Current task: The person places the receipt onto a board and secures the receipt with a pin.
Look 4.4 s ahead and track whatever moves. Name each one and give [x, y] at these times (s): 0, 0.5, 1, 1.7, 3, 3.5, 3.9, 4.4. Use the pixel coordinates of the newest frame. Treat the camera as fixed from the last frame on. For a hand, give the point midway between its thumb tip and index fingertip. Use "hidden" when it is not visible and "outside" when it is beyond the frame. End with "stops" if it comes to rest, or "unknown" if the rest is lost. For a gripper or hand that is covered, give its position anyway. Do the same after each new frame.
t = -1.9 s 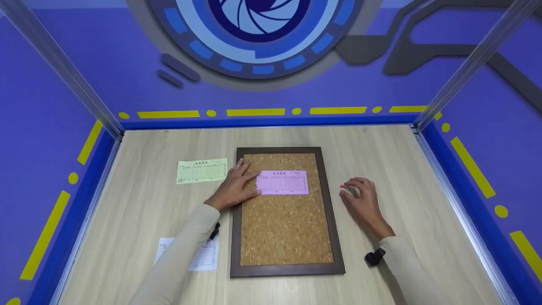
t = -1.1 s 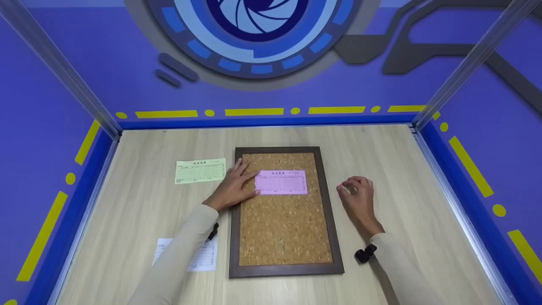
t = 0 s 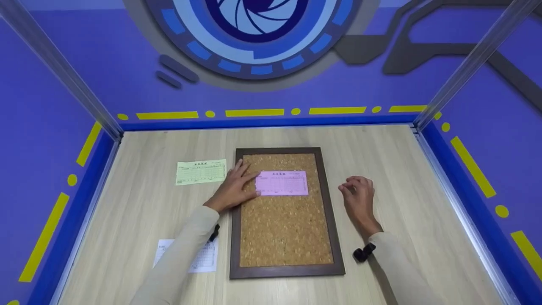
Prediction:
pink push pin: hidden hidden hidden [332, 174] [309, 170] [298, 171] [292, 171] [285, 171]
right hand: [343, 190] [345, 190] [346, 182] [333, 177] [311, 174] [301, 175] [295, 175] [288, 175]

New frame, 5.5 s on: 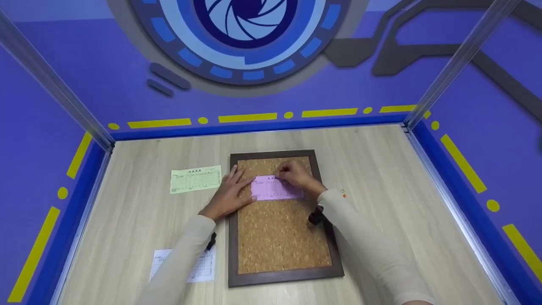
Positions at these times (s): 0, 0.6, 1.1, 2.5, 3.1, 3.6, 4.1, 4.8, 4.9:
right hand: [280, 178] [281, 180] [284, 179] [279, 179] [279, 179] [279, 179] [281, 175] [295, 171] [298, 170]

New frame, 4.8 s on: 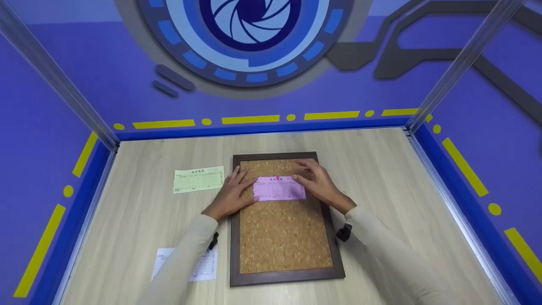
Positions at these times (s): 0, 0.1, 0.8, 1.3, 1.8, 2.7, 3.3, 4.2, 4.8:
right hand: [297, 172] [300, 171] [321, 180] [323, 191] [329, 194] [325, 199] stops

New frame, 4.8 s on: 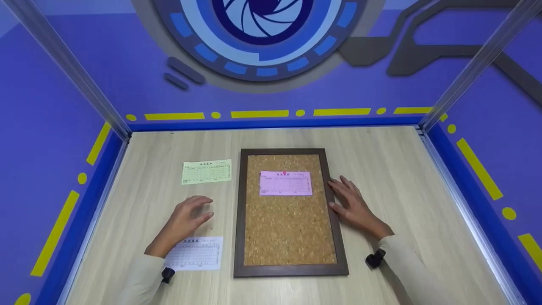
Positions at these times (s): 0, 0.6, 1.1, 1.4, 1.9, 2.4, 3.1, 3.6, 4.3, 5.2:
left hand: [216, 210] [202, 219] [191, 227] [185, 230] [178, 236] [173, 241] [170, 244] [171, 243] [165, 232] [164, 227]

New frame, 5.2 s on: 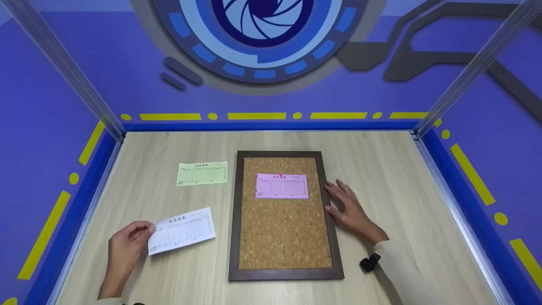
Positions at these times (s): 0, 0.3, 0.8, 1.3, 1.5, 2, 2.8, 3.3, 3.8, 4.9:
left hand: [158, 229] [158, 228] [159, 227] [159, 226] [158, 226] [160, 225] [165, 221] [172, 218] [177, 215] [191, 209]
right hand: [328, 199] [328, 199] [328, 199] [328, 199] [328, 199] [328, 199] [328, 199] [328, 199] [327, 200] [302, 208]

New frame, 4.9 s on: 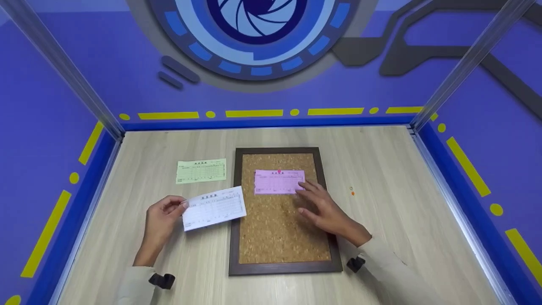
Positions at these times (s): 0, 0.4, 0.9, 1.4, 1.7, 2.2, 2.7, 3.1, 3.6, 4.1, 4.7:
left hand: [191, 206] [201, 203] [207, 201] [215, 200] [219, 199] [227, 198] [236, 197] [245, 197] [250, 197] [254, 197] [256, 198]
right hand: [300, 203] [294, 206] [285, 209] [276, 209] [274, 208] [281, 206] [289, 207] [297, 208] [301, 209] [305, 210] [307, 211]

